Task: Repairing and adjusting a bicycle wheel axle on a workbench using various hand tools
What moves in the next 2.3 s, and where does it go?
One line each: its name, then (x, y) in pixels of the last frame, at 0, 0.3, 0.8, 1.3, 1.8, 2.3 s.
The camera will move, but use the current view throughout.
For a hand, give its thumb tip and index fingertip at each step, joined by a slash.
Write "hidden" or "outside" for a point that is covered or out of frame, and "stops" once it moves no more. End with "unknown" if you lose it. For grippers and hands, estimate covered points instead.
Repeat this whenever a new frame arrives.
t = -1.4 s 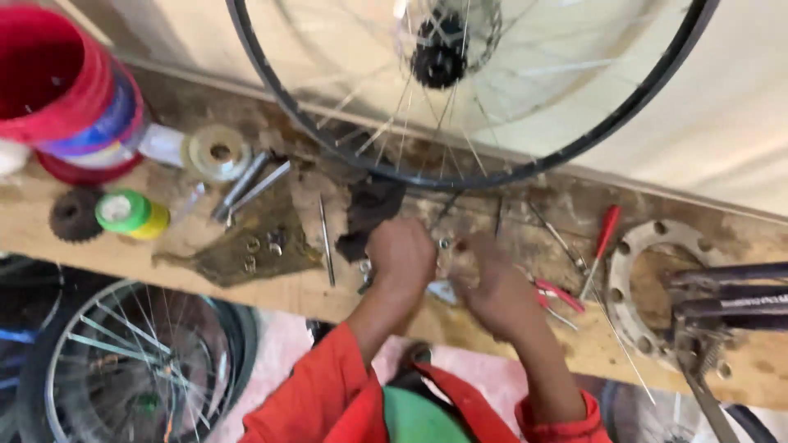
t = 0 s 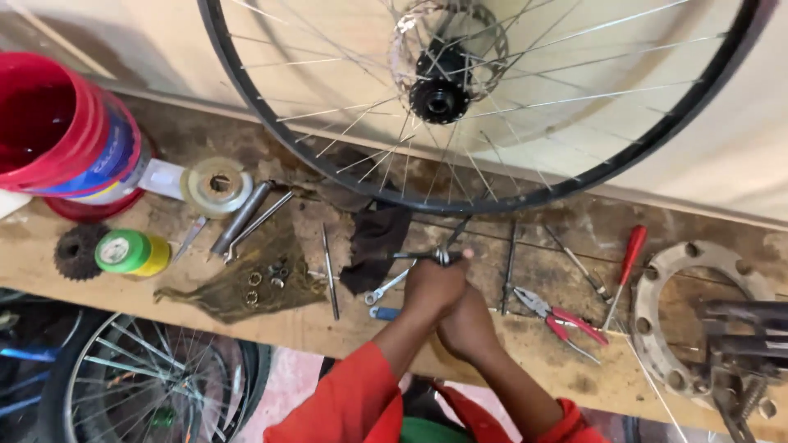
dark metal wheel axle with cone and nut: (427, 256) (443, 238) (421, 284) (427, 324) (423, 302) (426, 298)
left hand: (474, 260)/(458, 274) (474, 253)/(460, 260) (477, 295)/(461, 301) (470, 323)/(468, 341) (465, 320)/(460, 334) (467, 319)/(457, 336)
right hand: (432, 305)/(438, 303) (447, 284)/(445, 287) (454, 351)/(448, 344) (471, 395)/(467, 406) (448, 369)/(454, 384) (456, 369)/(452, 364)

